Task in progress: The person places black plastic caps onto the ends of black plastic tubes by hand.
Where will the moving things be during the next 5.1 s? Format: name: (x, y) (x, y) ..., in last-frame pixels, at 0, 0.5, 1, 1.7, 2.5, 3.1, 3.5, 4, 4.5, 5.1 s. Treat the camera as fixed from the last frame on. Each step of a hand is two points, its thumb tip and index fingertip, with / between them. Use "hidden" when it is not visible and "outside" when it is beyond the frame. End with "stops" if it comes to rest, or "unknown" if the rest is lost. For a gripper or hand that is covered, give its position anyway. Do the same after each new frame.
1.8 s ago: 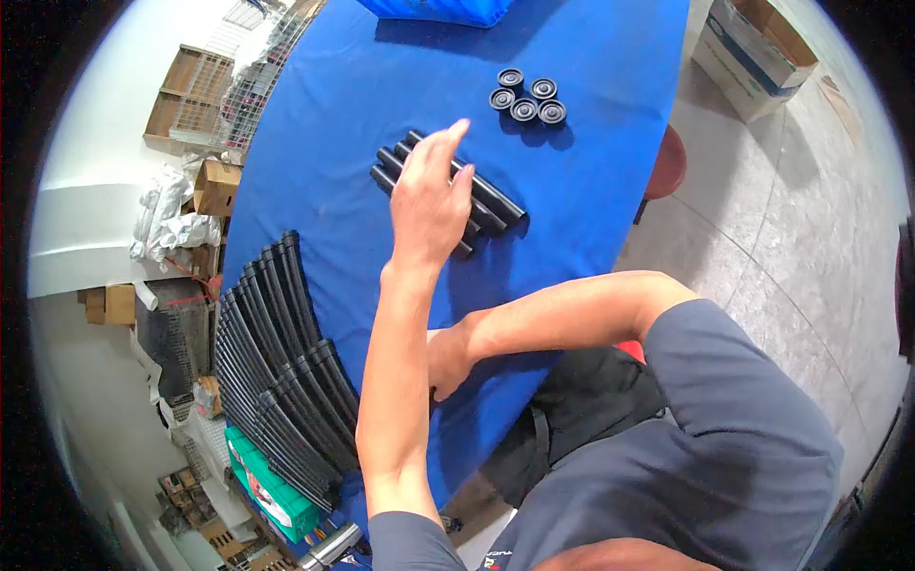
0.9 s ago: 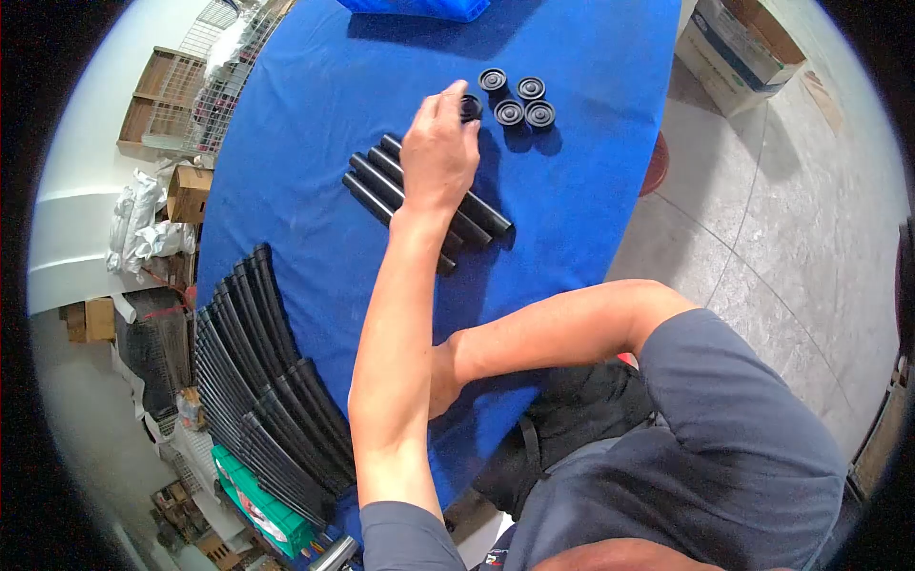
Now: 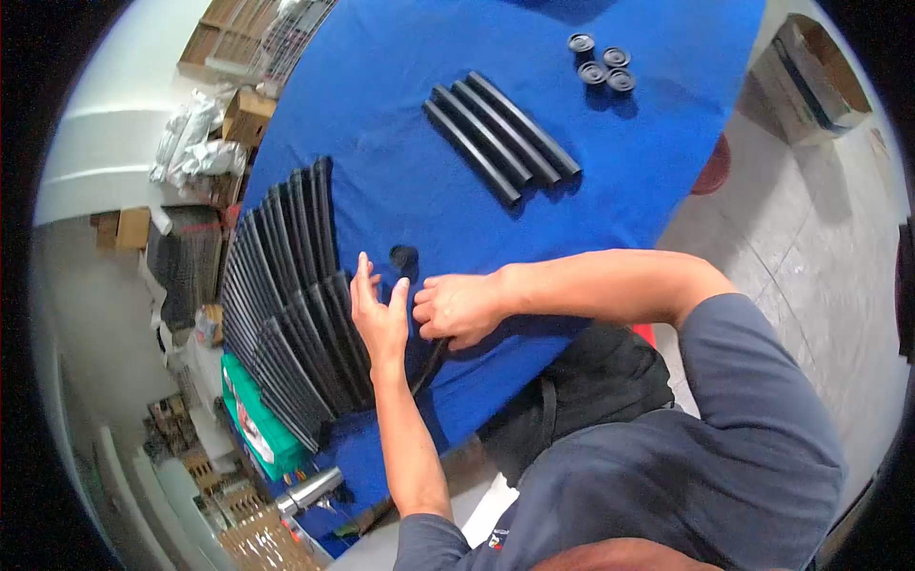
round black plastic cap: (403, 257) (403, 257) (403, 257) (403, 257) (410, 290) (416, 316) (422, 334) (419, 342) (420, 339) (429, 323)
black plastic tube: (435, 357) (420, 367) (430, 387) (419, 381) (395, 389) (387, 393) (386, 393) (384, 394) (383, 392) (398, 383)
left hand: (401, 281)/(364, 254) (434, 382)/(408, 374) (432, 414)/(431, 396) (428, 393)/(410, 385) (415, 382)/(402, 358) (403, 381)/(389, 363) (402, 376)/(390, 360) (403, 371)/(396, 356) (400, 370)/(398, 353) (397, 393)/(392, 373)
right hand: (459, 345)/(442, 332) (434, 355)/(414, 343) (444, 377)/(417, 378) (433, 368)/(414, 364) (417, 288)/(387, 275) (421, 333)/(405, 317) (425, 349)/(409, 334) (423, 354)/(404, 340) (424, 354)/(405, 337) (428, 351)/(414, 333)

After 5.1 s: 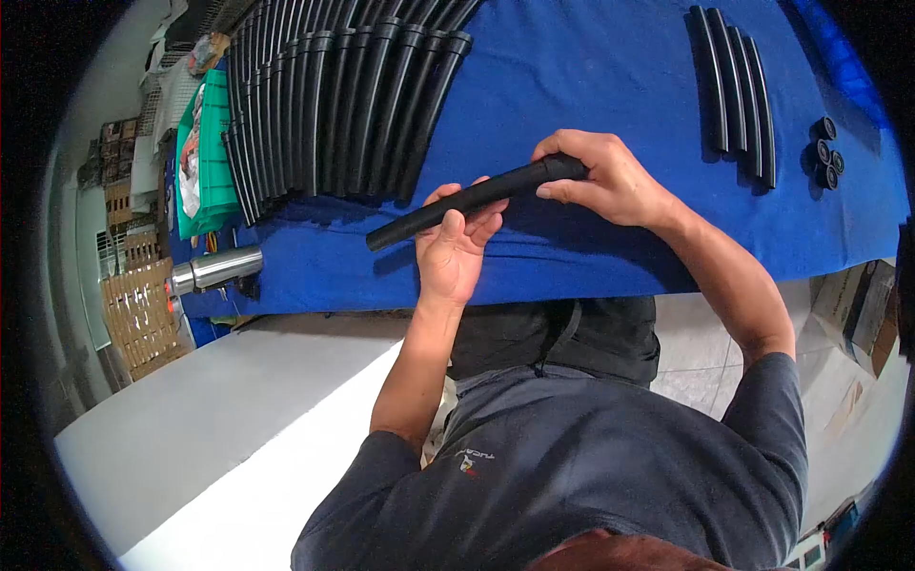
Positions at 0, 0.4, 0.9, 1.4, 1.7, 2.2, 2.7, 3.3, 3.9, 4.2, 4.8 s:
round black plastic cap: (566, 167) (565, 171) (563, 172) (564, 172) (571, 177) (579, 177) (574, 173) (576, 172) (587, 164) stops
black plastic tube: (465, 201) (465, 200) (462, 203) (461, 204) (473, 197) (482, 199) (480, 198) (476, 198) (485, 194) stops
right hand: (546, 195)/(540, 162) (539, 197)/(537, 164) (544, 202)/(543, 172) (540, 200)/(537, 177) (544, 210)/(530, 171) (545, 206)/(547, 188) (541, 205)/(538, 173) (544, 197)/(541, 168) (545, 192)/(545, 170) (545, 200)/(543, 179) (550, 198)/(546, 172)

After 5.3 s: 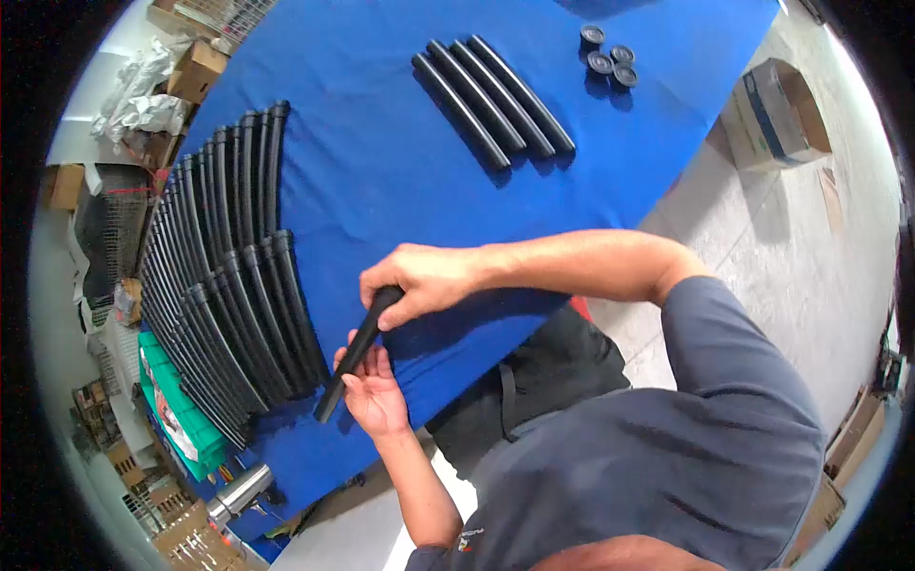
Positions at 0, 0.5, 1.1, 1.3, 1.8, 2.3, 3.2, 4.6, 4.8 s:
round black plastic cap: (389, 295) (393, 288) (394, 285) (393, 285) (387, 226) (371, 209) (301, 97) stops
black plastic tube: (355, 354) (359, 351) (357, 353) (356, 353) (363, 320) (376, 275) (288, 158) (282, 179) (282, 179)
left hand: (343, 382)/(339, 349) (345, 379)/(341, 346) (349, 375)/(339, 348) (350, 375)/(338, 347) (339, 405)/(330, 371) (386, 309)/(358, 279) (289, 152)/(280, 141) (578, 34)/(605, 17) (588, 42)/(604, 33)
right hand: (385, 328)/(377, 308) (381, 323)/(381, 308) (380, 321)/(375, 308) (381, 319)/(376, 306) (363, 261)/(364, 250) (357, 244)/(352, 217) (358, 260)/(351, 238) (388, 278)/(378, 277) (391, 274)/(381, 272)

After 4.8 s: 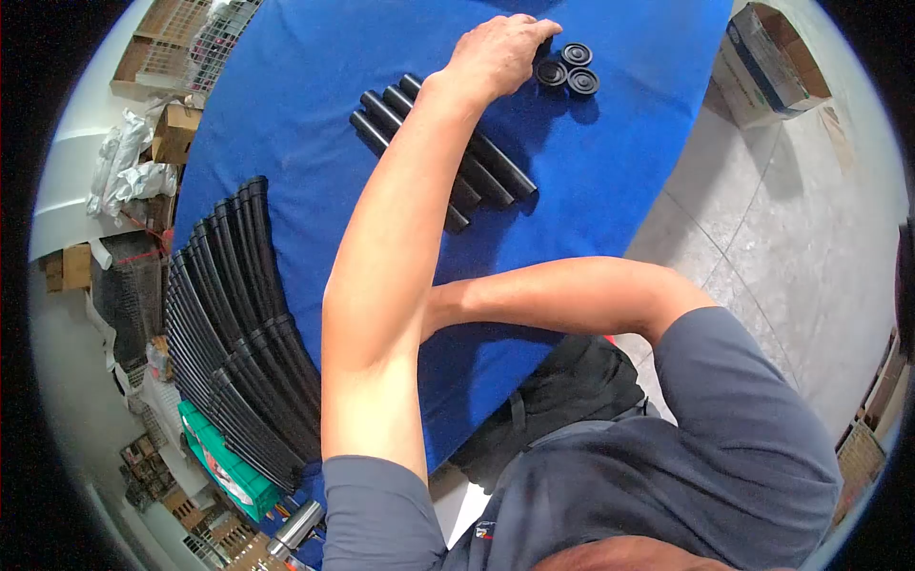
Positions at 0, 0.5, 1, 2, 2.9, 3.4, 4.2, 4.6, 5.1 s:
round black plastic cap: (543, 43) (309, 167) (315, 226) stops
black plastic tube: (375, 138) (375, 138) (375, 138) (385, 185) (386, 407) (377, 407) (380, 415) stops
left hand: (532, 47)/(550, 30) (321, 170)/(300, 149) (305, 230)/(282, 194) (398, 183)/(394, 174) (390, 426)/(367, 414) (394, 418)/(371, 409) (395, 438)/(382, 419) stops
right hand: (379, 349)/(371, 345) (372, 368)/(375, 356) (373, 367)/(374, 354) (374, 369)/(373, 356) (409, 407)/(376, 406) (398, 402)/(363, 404) (394, 414)/(382, 416) (391, 410)/(382, 411) (391, 410)/(368, 402)

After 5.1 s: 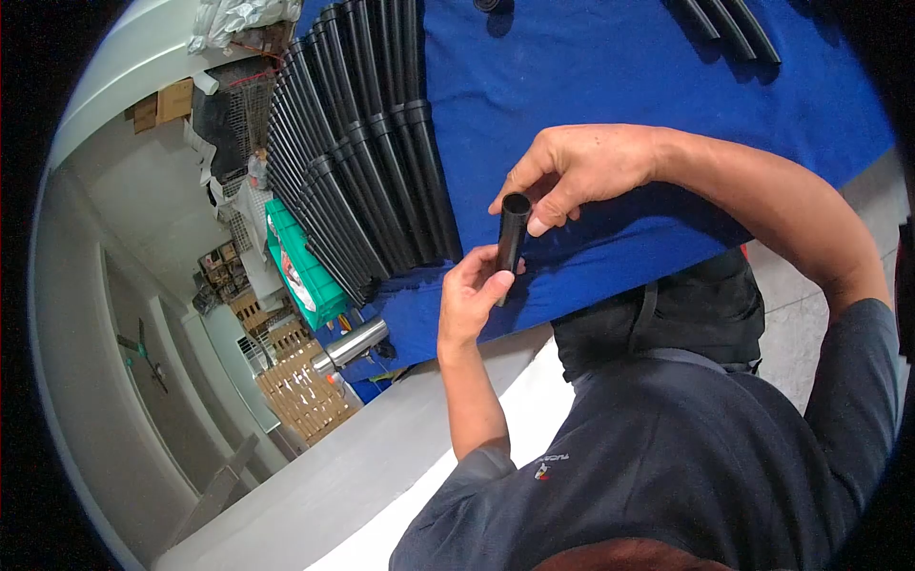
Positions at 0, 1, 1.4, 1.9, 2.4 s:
black plastic tube: (510, 243) (534, 289) (472, 262) (510, 255) (515, 254)
left hand: (514, 275)/(505, 245) (522, 315)/(532, 279) (451, 301)/(430, 272) (491, 290)/(510, 254) (504, 276)/(517, 243)
right hand: (538, 234)/(505, 218) (583, 281)/(533, 280) (555, 271)/(509, 230) (553, 247)/(497, 239) (558, 251)/(514, 242)

